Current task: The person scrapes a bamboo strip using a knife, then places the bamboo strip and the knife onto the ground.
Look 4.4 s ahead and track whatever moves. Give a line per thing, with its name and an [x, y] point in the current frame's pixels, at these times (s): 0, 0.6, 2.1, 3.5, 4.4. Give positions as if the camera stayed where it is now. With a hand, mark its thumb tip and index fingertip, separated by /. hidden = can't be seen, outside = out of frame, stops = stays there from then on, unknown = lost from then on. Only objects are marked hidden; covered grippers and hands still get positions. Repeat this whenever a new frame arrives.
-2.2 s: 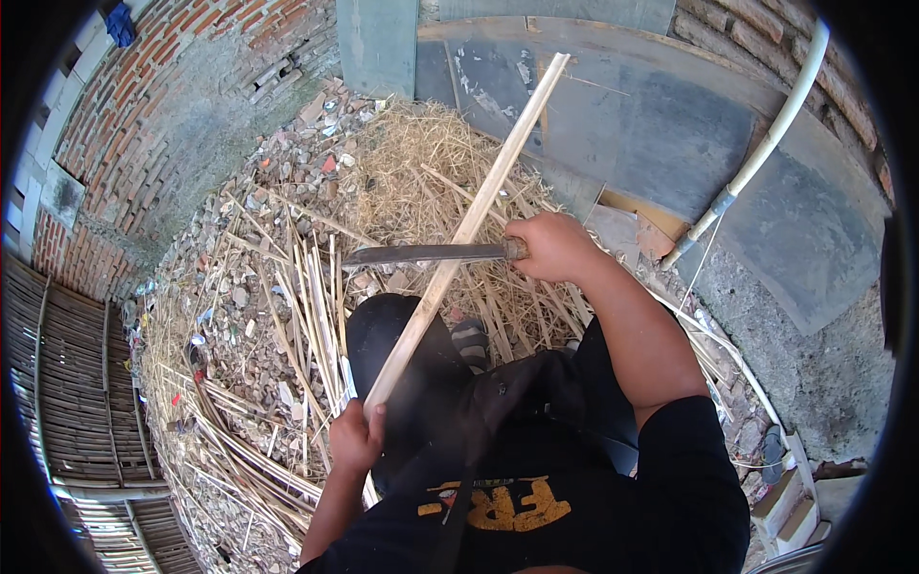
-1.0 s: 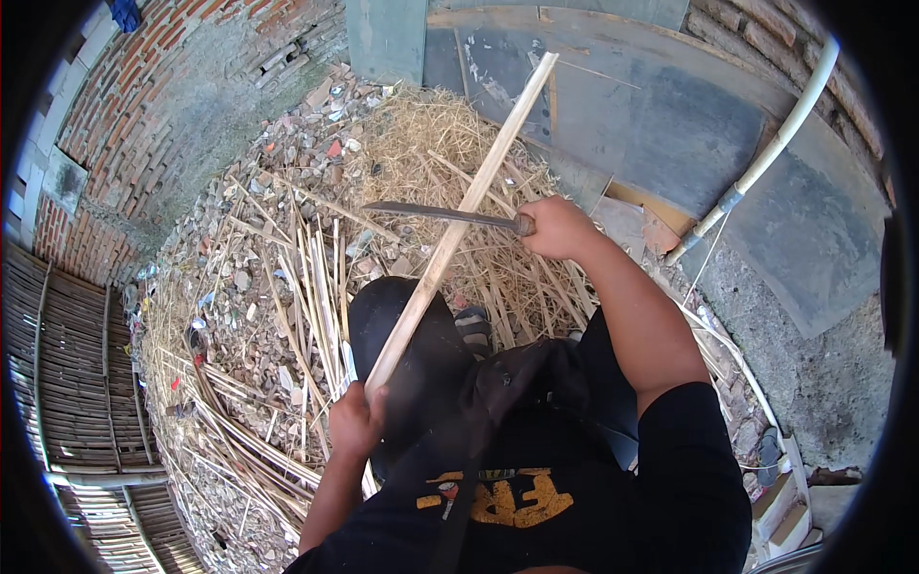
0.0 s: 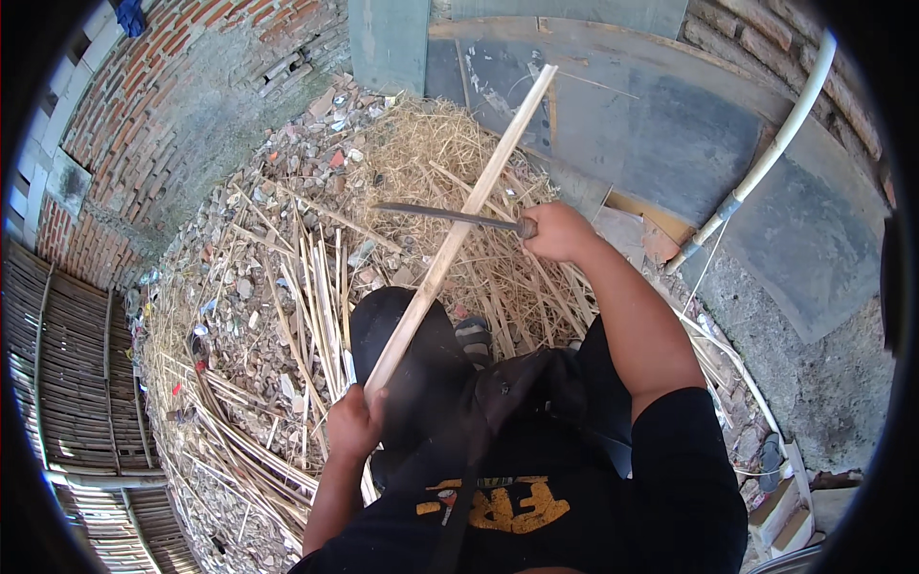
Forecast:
long pale bamboo strip: [442, 260] [444, 252] [444, 247] stops
long-bladed knife: [459, 217] [518, 146] [475, 181] [474, 175] [471, 173]
right hand: [531, 246]/[527, 239] [544, 208]/[546, 201] [527, 235]/[529, 223] [523, 226]/[527, 212] [522, 229]/[526, 215]

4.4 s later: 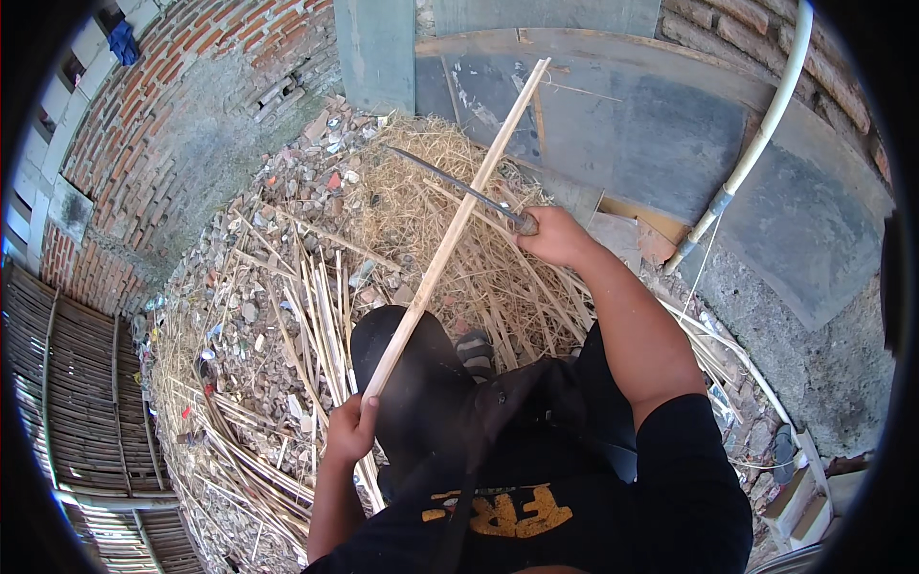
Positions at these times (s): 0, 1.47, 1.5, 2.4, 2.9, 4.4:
long-bladed knife: [465, 188] [467, 186] [467, 186] [456, 202] [448, 234] [420, 255]
right hand: [518, 241]/[521, 226] [516, 240]/[522, 224] [516, 240]/[522, 224] [530, 235]/[531, 219] [533, 255]/[529, 240] [505, 271]/[503, 264]

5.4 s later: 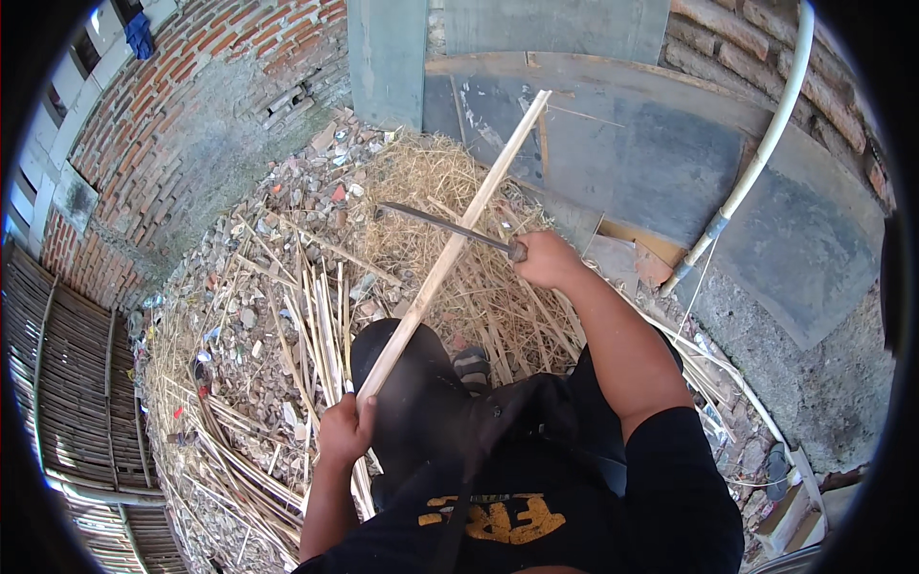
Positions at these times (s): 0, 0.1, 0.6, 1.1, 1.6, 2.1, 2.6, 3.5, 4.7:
long pale bamboo strip: [441, 268] [437, 265] [444, 258] [446, 260] [445, 262] [446, 262] [446, 250] [448, 257] [444, 278]
long-bladed knife: [457, 228] [451, 225] [423, 307] [507, 160] [518, 159] [448, 260] [448, 262] [463, 248] [463, 229]
right hand: [523, 262]/[522, 253] [520, 264]/[518, 253] [507, 280]/[503, 271] [544, 226]/[551, 216] [562, 214]/[578, 205] [530, 266]/[534, 251] [529, 278]/[525, 261] [540, 276]/[533, 262] [522, 272]/[521, 262]

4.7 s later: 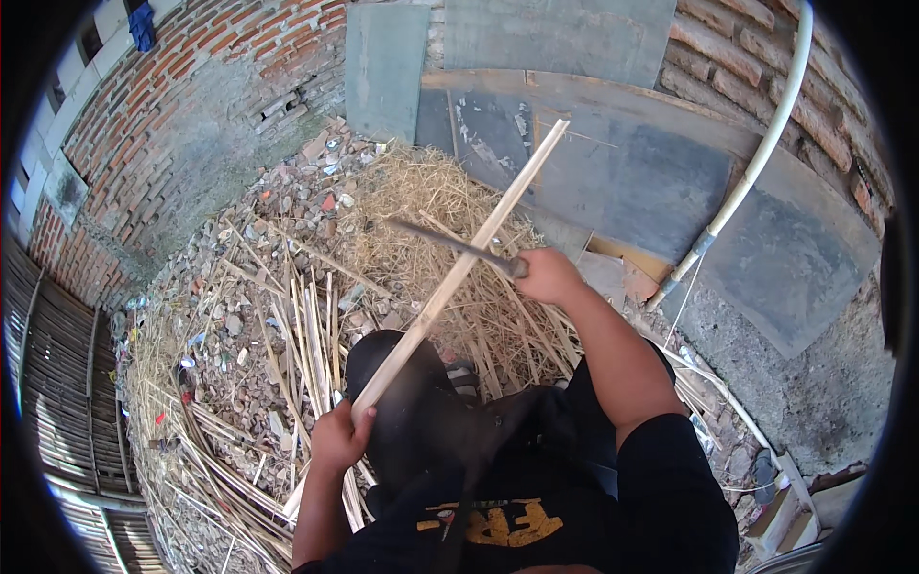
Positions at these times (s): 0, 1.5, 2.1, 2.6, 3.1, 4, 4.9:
long-bladed knife: [462, 247] [429, 310] [514, 218] [506, 208] [462, 254] [443, 292] [455, 271]
left hand: [374, 409]/[351, 422] [373, 409]/[352, 422] [355, 414]/[341, 431] [350, 416]/[339, 434] [353, 425]/[345, 436] [363, 437]/[356, 445] [370, 432]/[360, 441]
right hand: [517, 291]/[516, 281] [514, 301]/[515, 291] [541, 280]/[541, 274] [545, 265]/[540, 259] [529, 291]/[527, 276] [521, 309]/[520, 295] [529, 299]/[524, 292]

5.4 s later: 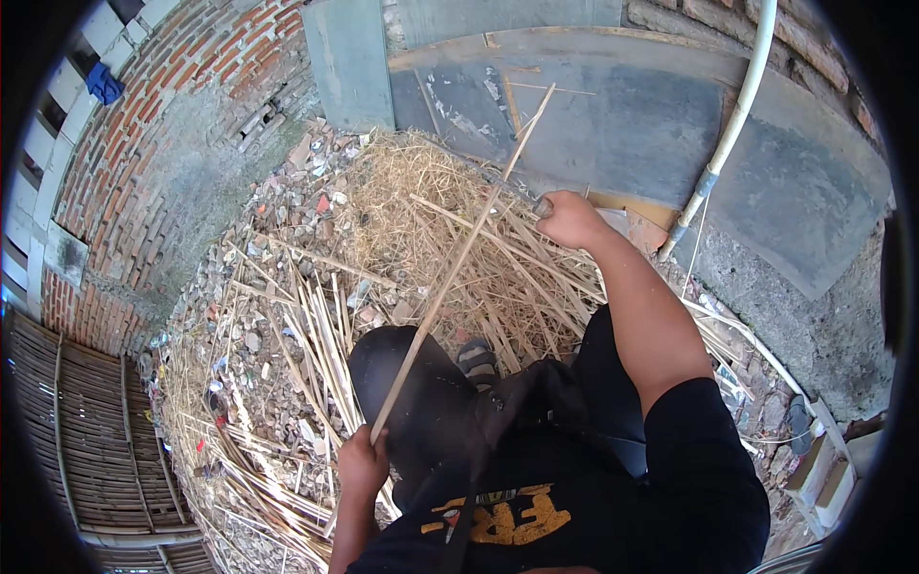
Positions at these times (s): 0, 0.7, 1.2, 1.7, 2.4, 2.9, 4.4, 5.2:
long pale bamboo strip: [442, 296] [430, 286] [434, 305] [426, 303] [421, 302] [437, 312] [432, 316] [418, 328]
long-bladed knife: [497, 178] [422, 280] [428, 278] [433, 265] [475, 175] [461, 187] [478, 190] [499, 189]
left hand: [383, 428]/[373, 439] [373, 438]/[369, 451] [363, 449]/[356, 462] [359, 458]/[357, 467] [369, 450]/[347, 453] [373, 427]/[362, 430] [370, 439]/[360, 451] [351, 447]/[344, 457]
right hand: [544, 222]/[537, 212] [517, 267]/[509, 258] [522, 264]/[513, 258] [531, 248]/[517, 237] [536, 222]/[535, 204] [535, 226]/[524, 204] [542, 232]/[541, 217] [543, 243]/[542, 232]

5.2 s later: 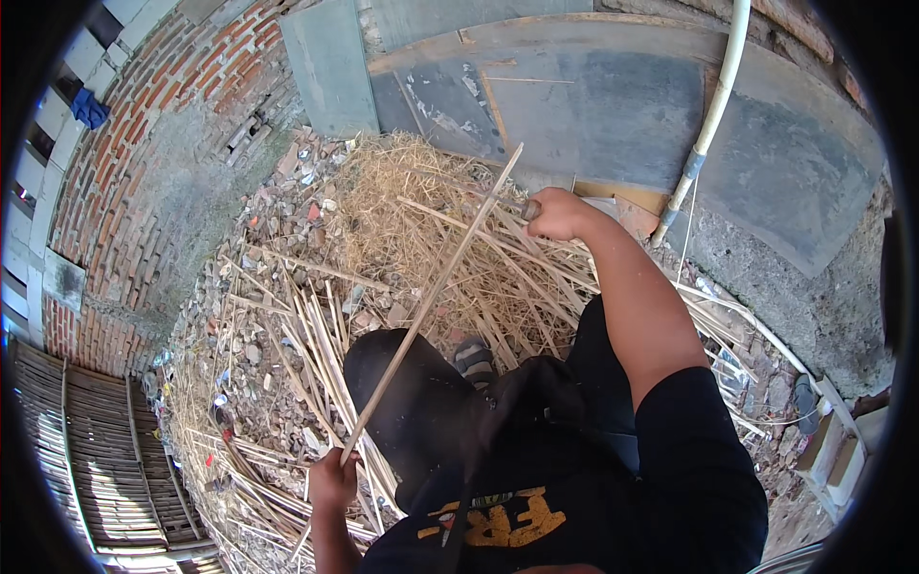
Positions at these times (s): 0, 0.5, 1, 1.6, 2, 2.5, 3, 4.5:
long pale bamboo strip: [412, 333] [416, 335] [417, 335] [402, 325] [407, 331] [413, 329] [412, 314] [415, 308]
long-bladed knife: [482, 191] [498, 178] [450, 225] [413, 244] [454, 187] [504, 142] [467, 163] [420, 253]
left hand: [353, 454]/[347, 464] [360, 455]/[351, 468] [363, 453]/[355, 464] [364, 457]/[361, 465] [362, 453]/[355, 464] [360, 455]/[353, 464] [362, 451]/[356, 463] [389, 426]/[370, 439]
right hand: [529, 241]/[528, 230] [540, 221]/[537, 214] [514, 256]/[512, 243] [498, 260]/[494, 254] [520, 222]/[516, 215] [543, 195]/[543, 185] [518, 209]/[522, 187] [492, 266]/[489, 248]

